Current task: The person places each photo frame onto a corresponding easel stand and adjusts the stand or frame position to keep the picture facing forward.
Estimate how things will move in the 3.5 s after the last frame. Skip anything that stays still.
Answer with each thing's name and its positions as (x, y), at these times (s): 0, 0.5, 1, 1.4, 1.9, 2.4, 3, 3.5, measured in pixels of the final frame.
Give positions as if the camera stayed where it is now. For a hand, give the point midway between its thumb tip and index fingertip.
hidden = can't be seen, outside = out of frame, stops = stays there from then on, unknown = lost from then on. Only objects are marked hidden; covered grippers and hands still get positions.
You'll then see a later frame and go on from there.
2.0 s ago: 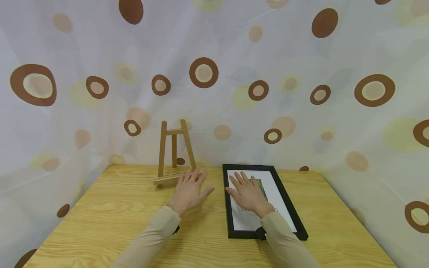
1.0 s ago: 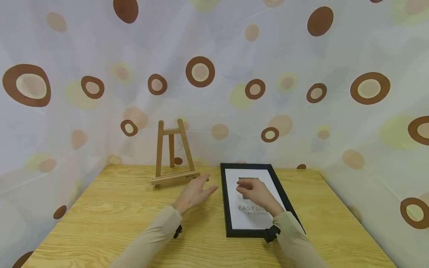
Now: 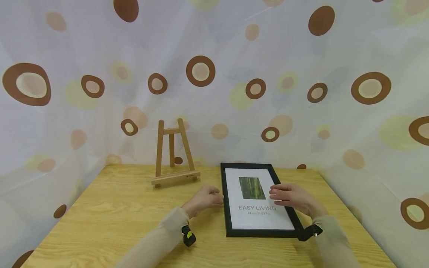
left hand: (226, 192) (226, 196) (225, 197) (226, 200) (225, 199) (226, 201) (228, 203) (224, 203)
right hand: (274, 187) (289, 192) (294, 196) (293, 197) (292, 198) (293, 202) stops

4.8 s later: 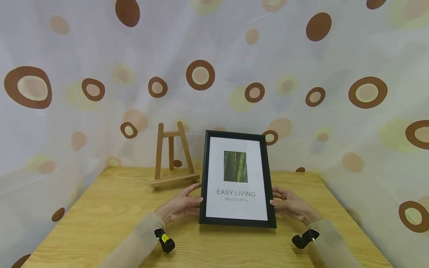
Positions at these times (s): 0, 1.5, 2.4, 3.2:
black photo frame with Easy Living print: (236, 177) (221, 167) (213, 158) (201, 153)
left hand: (208, 189) (194, 187) (185, 183) (175, 178)
right hand: (271, 193) (259, 187) (251, 180) (238, 176)

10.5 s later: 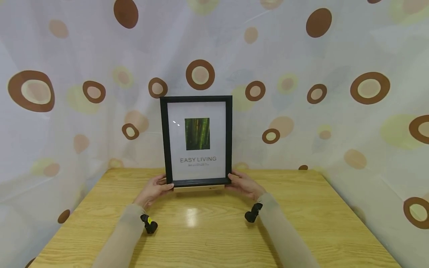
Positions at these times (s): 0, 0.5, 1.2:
black photo frame with Easy Living print: (198, 143) (206, 143) (216, 142)
small wooden easel: (199, 188) (206, 189) (215, 187)
left hand: (179, 178) (186, 177) (195, 174)
right hand: (233, 172) (240, 172) (248, 173)

